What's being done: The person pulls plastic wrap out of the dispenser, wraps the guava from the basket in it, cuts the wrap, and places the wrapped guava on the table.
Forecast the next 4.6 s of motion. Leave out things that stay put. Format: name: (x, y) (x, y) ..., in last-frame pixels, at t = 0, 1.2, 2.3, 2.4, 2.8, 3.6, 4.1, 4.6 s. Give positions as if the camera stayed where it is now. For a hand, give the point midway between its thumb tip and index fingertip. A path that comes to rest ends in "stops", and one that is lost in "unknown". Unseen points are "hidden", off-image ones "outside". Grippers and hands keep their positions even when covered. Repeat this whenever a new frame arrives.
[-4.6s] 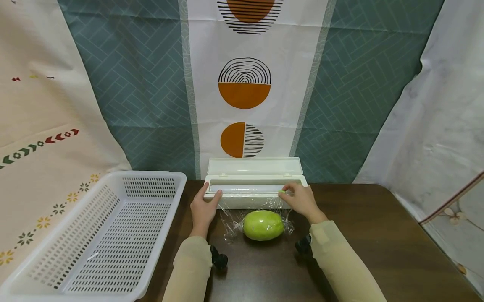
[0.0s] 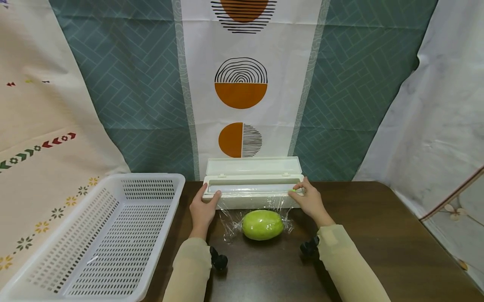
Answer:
small green slide cutter: (293, 190) (296, 191) (299, 190) (299, 190) (301, 190) (305, 189) stops

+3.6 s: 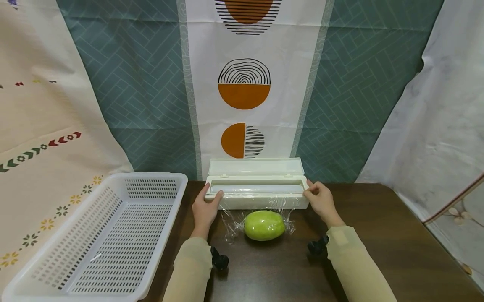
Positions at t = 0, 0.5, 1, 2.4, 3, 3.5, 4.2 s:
left hand: (212, 187) (211, 187) (215, 191) (221, 199) (221, 197) (221, 198) (218, 204)
right hand: (305, 192) (304, 191) (303, 195) (299, 200) (300, 206) (305, 210) (307, 212)

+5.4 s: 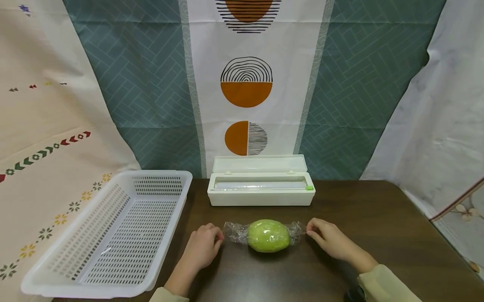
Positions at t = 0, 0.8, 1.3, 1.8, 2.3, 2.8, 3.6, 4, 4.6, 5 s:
green guava: (268, 236) (268, 233) (269, 233) (269, 232) (265, 221) stops
clear plastic wrap sheet: (265, 232) (265, 230) (267, 229) (271, 229) (267, 220) stops
left hand: (219, 242) (221, 226) (264, 225) (273, 233) (266, 221) stops
right hand: (305, 234) (304, 230) (303, 220) (291, 219) (280, 221) (279, 221) (282, 219) stops

